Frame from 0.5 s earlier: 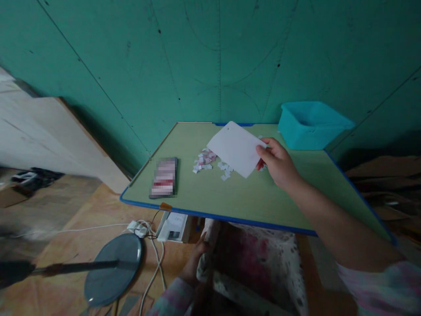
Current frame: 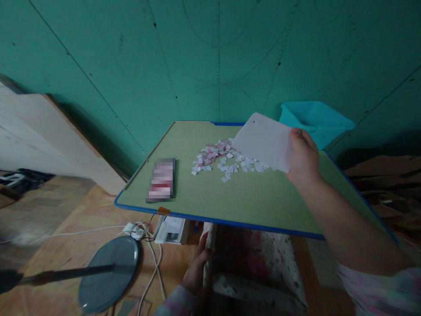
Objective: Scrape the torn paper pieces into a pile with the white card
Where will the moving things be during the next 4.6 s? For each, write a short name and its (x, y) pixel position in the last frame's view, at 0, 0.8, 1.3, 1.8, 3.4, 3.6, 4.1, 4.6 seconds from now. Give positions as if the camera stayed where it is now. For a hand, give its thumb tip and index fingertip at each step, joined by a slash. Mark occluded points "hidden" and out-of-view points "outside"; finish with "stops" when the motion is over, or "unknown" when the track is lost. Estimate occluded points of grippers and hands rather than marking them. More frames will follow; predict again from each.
white plastic card: (264, 143) (256, 155) (249, 159) (247, 160) (239, 175) (245, 180) (242, 178) (238, 183)
right hand: (293, 129)/(292, 139) (265, 143)/(269, 144) (258, 148)/(263, 149) (256, 149)/(261, 150) (244, 163)/(247, 160) (246, 163)/(249, 162) (246, 163)/(248, 161) (243, 167)/(246, 167)

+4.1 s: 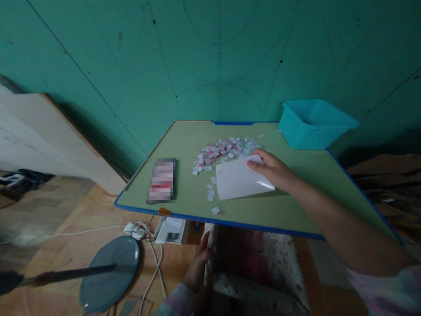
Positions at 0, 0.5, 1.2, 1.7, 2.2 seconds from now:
white plastic card: (243, 178) (240, 183) (236, 181) (242, 175) (235, 189)
floral fabric basket: (254, 267) (255, 265) (255, 265) (254, 265) (237, 257)
left hand: (212, 247)/(213, 231) (211, 247)/(212, 232) (213, 247)/(213, 231) (212, 246)/(212, 231) (196, 243)/(199, 232)
right hand: (248, 162)/(249, 161) (245, 167)/(247, 167) (242, 167)/(244, 165) (247, 162)/(249, 161) (241, 178)/(245, 175)

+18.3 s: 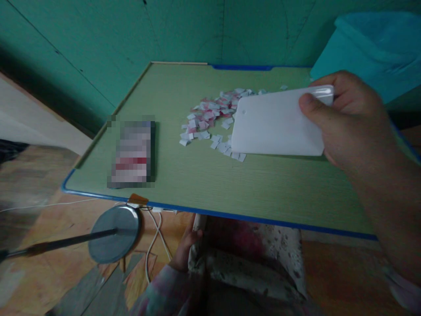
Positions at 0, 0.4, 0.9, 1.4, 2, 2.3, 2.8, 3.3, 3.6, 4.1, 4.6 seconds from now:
white plastic card: (282, 123) (284, 122) (279, 131) (282, 126) (283, 124) (281, 128) (283, 122) (291, 121) (282, 123) (286, 129) (286, 126)
right hand: (304, 98)/(301, 95) (303, 95)/(303, 96) (294, 103)/(291, 104) (297, 102)/(297, 102) (303, 95)/(302, 98) (299, 103)/(296, 101) (303, 98)/(299, 97) (312, 90)/(308, 95) (302, 100)/(299, 96) (301, 102)/(301, 99) (299, 103)/(300, 98)

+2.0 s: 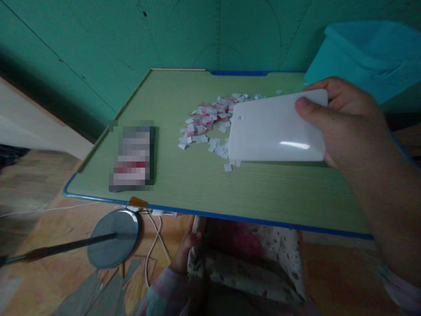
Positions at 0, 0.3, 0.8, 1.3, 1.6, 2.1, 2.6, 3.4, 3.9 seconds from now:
white plastic card: (278, 127) (275, 131) (277, 126) (285, 124) (276, 127) (281, 132) (280, 130) (275, 135) (266, 148)
right hand: (295, 100)/(295, 102) (291, 107)/(289, 106) (294, 103)/(292, 102) (303, 96)/(301, 100) (294, 105)/(292, 101) (293, 107)/(294, 104) (291, 107)/(293, 102) (286, 113)/(286, 110) (275, 125)/(277, 124)

